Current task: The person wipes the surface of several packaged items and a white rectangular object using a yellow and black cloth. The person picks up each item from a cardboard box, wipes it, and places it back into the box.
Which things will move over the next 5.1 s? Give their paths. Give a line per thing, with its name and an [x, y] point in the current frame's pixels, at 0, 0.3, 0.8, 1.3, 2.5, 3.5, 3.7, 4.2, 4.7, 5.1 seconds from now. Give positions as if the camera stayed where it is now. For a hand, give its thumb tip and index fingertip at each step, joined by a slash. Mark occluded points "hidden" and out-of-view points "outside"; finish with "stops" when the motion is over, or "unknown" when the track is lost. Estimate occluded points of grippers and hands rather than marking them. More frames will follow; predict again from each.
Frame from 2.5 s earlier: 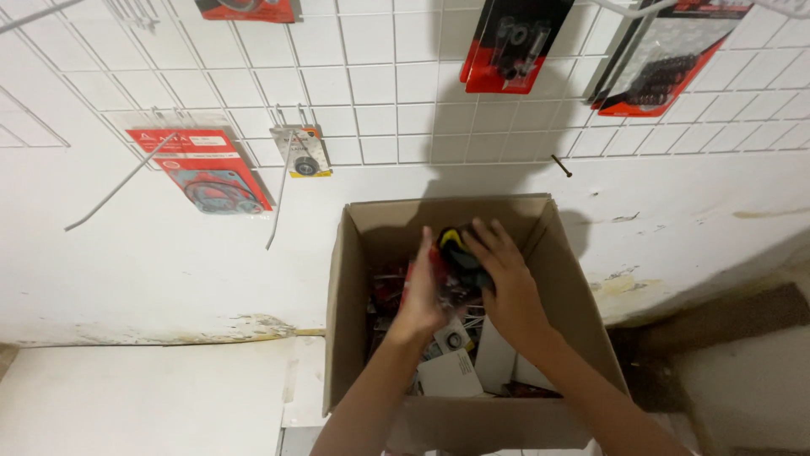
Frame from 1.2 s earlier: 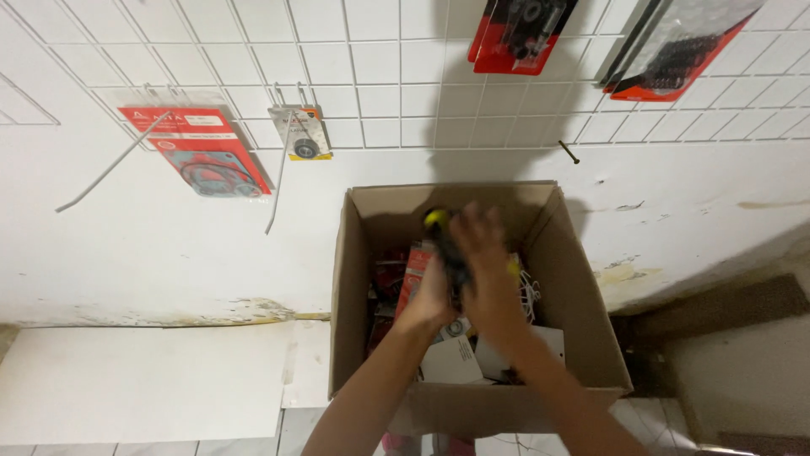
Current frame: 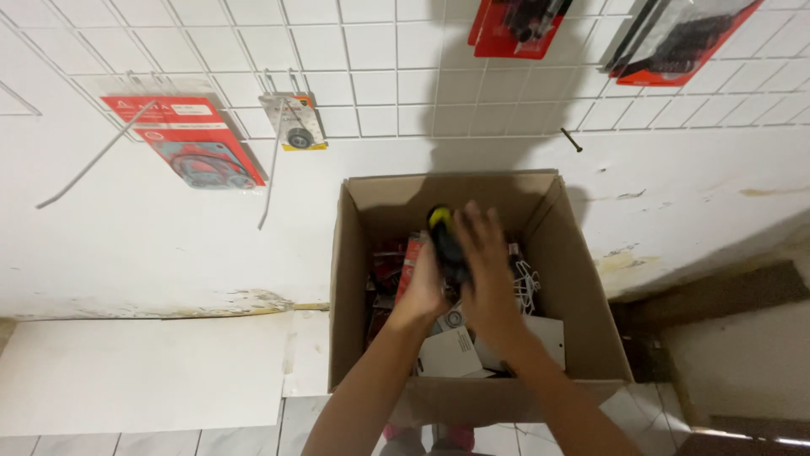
yellow and black cloth: [452, 251] [457, 247] [454, 250] [443, 280] [445, 267] [555, 242] [447, 265] [458, 243] [468, 239] [469, 247]
clear parts packet with red header: hidden hidden hidden [454, 249] [461, 246] [463, 243] [453, 228] [452, 238] [451, 247] [450, 254]
left hand: [444, 229]/[471, 235] [437, 231]/[467, 236] [433, 217]/[462, 219] [442, 214]/[475, 220] [435, 210]/[467, 220] [434, 227]/[449, 215] [415, 227]/[456, 209] [449, 234]/[436, 213] [431, 230]/[450, 222] [433, 227]/[470, 215]
right hand: [467, 280]/[451, 223] [473, 268]/[455, 210] [469, 271]/[452, 217] [445, 296]/[428, 246] [454, 285]/[430, 233] [547, 254]/[560, 240] [445, 285]/[449, 229] [454, 259]/[456, 209] [461, 261]/[465, 203] [468, 269]/[474, 211]

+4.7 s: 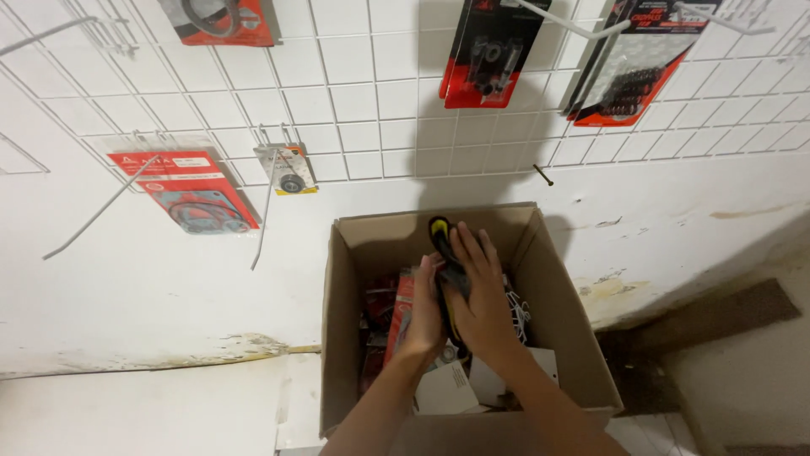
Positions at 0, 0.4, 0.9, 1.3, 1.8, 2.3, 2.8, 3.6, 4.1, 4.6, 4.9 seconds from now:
yellow and black cloth: [452, 271] [453, 278] [460, 273] [460, 275] [449, 293] [436, 316] [438, 325] [445, 323] [431, 297] [444, 280] [426, 312]
clear parts packet with red header: [438, 279] [438, 286] [443, 285] [444, 285] [443, 277] [442, 269] [444, 272] [418, 273] [433, 266] stops
left hand: [418, 264]/[438, 256] [419, 260]/[455, 248] [425, 247]/[440, 243] [427, 261]/[453, 248] [421, 264]/[444, 255] [417, 260]/[443, 248] [411, 253]/[451, 245] [377, 257]/[429, 239] [398, 251]/[438, 247] [410, 258]/[438, 241] [403, 254]/[435, 255]
right hand: [447, 292]/[447, 238] [453, 299]/[454, 244] [457, 289]/[460, 234] [457, 294]/[460, 239] [451, 313]/[451, 256] [432, 339]/[433, 286] [440, 347]/[430, 294] [451, 347]/[444, 299] [433, 310]/[423, 262] [447, 290]/[436, 240] [433, 335]/[417, 285]

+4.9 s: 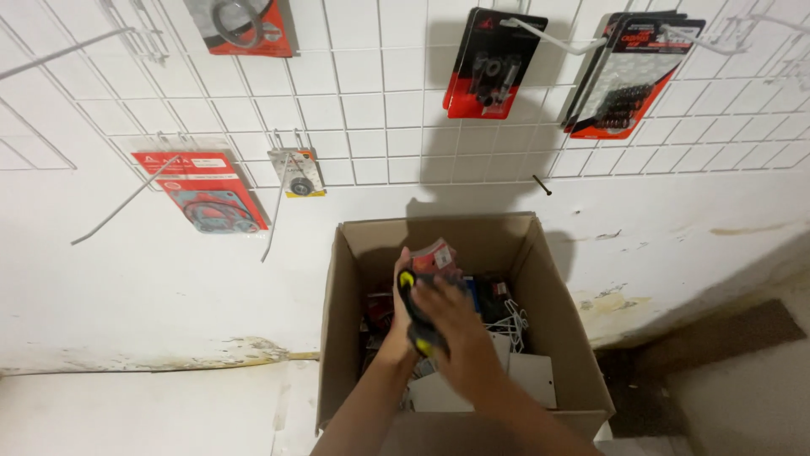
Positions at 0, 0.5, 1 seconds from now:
yellow and black cloth: [424, 313] [452, 315] [451, 314]
clear parts packet with red header: [438, 271] [423, 272] [414, 271]
left hand: [403, 257]/[434, 259] [388, 248]/[445, 242] [375, 253]/[423, 242]
right hand: [431, 336]/[416, 285] [460, 330]/[453, 278] [454, 341]/[437, 292]

